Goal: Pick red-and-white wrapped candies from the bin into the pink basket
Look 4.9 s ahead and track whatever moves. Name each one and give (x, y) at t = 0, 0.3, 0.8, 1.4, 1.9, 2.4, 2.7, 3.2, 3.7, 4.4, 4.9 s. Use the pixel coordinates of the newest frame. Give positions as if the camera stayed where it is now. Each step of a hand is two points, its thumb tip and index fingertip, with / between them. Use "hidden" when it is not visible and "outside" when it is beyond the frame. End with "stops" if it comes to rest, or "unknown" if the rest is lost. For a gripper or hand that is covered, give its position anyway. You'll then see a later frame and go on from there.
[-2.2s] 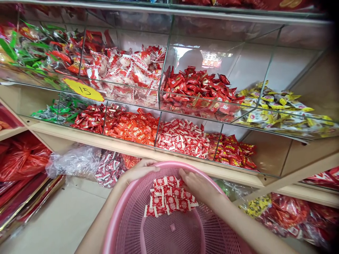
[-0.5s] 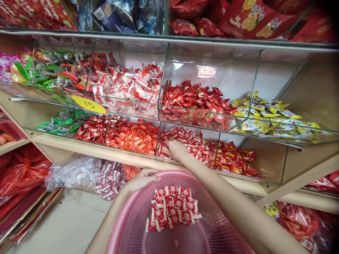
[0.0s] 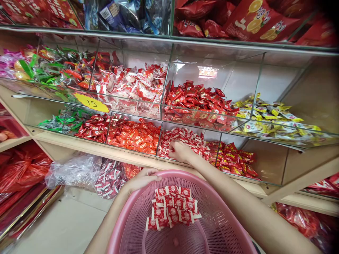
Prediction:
pink plastic basket: (177, 222) (177, 221) (177, 221) (176, 221) (177, 224) (177, 224) (178, 224) (177, 226) (178, 227) stops
small bunch of red-and-white candies: hidden hidden hidden (165, 148) (166, 146) (180, 179) (172, 193) (164, 200) (154, 208) (161, 201) (176, 196)
right hand: (171, 153)/(171, 150) (169, 154)/(171, 149) (174, 157)/(173, 151) (165, 151)/(166, 148) (164, 151)/(168, 149) (180, 184)/(181, 182) (174, 205)/(173, 198) (169, 206)/(167, 200) (155, 217)/(156, 209) (163, 211)/(162, 202) (180, 205)/(177, 197)

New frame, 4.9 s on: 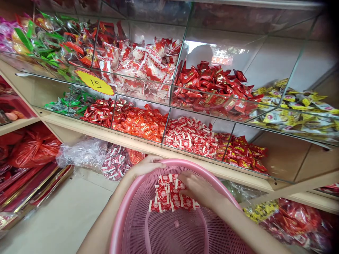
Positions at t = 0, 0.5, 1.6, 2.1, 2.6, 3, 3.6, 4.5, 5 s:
small bunch of red-and-white candies: (179, 183) (183, 175) (165, 189) (161, 189) (161, 188) (186, 172) (178, 177) (165, 187) (163, 190)
right hand: (182, 191)/(180, 184) (181, 180)/(181, 180) (160, 194)/(163, 189) (164, 192)/(165, 189) (166, 190)/(164, 191) (181, 175)/(180, 175) (179, 177)/(181, 178) (167, 200)/(165, 190) (161, 199)/(161, 189)

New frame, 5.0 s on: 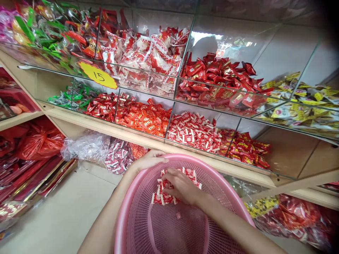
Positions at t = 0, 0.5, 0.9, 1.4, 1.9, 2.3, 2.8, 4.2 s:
pink plastic basket: (181, 208) (181, 209) (181, 209) (181, 209) (182, 206) (182, 204) (184, 197) (183, 194)
small bunch of red-and-white candies: (165, 183) (165, 183) (166, 182) (165, 180) (172, 179) stops
right hand: (164, 191)/(163, 182) (165, 191)/(165, 183) (167, 190)/(169, 184) (171, 185)/(170, 183) (177, 168)/(174, 164) (202, 122)/(200, 117) (191, 121)/(193, 116) (185, 141)/(180, 133)

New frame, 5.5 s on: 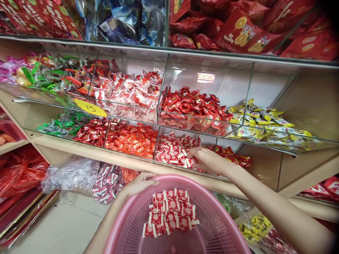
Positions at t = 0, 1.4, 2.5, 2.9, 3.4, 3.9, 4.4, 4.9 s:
pink plastic basket: (174, 224) (176, 232) (176, 236) (175, 235) (174, 233) stops
red-and-white wrapped candy: (190, 155) (191, 207) (189, 208) (188, 208) stops
right hand: (194, 164)/(192, 161) (193, 216)/(193, 213) (193, 212)/(190, 211) (168, 200)/(166, 191) (161, 197)/(160, 188) (178, 156)/(183, 154) (179, 145)/(182, 144) (176, 156)/(179, 153)

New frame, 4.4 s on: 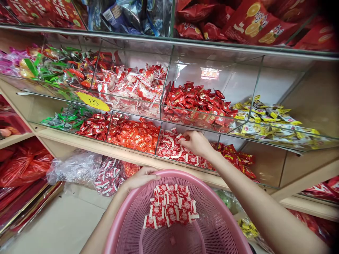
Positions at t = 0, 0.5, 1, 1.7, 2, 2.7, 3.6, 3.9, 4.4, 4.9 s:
red-and-white wrapped candy: (182, 140) (178, 145) (182, 147) (172, 185) (172, 186) (192, 195) (187, 200) stops
right hand: (180, 141)/(184, 140) (178, 151)/(180, 149) (179, 149)/(184, 150) (177, 189)/(177, 185) (176, 187)/(176, 185) (195, 200)/(193, 195) (189, 209)/(188, 201) (189, 204)/(188, 200) (192, 170)/(191, 169) (197, 158)/(193, 158)

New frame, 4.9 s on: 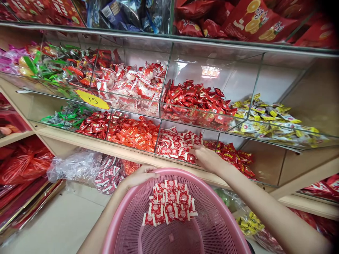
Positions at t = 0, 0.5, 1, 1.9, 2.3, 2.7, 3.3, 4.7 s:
red-and-white wrapped candy: hidden hidden hidden (187, 145) (188, 150) (185, 184) (179, 184) (164, 184)
right hand: (196, 156)/(192, 157) (190, 154)/(193, 156) (185, 155)/(187, 154) (188, 157)/(186, 154) (189, 154)/(188, 152) (192, 187)/(187, 184) (187, 184)/(184, 184) (166, 187)/(165, 183)

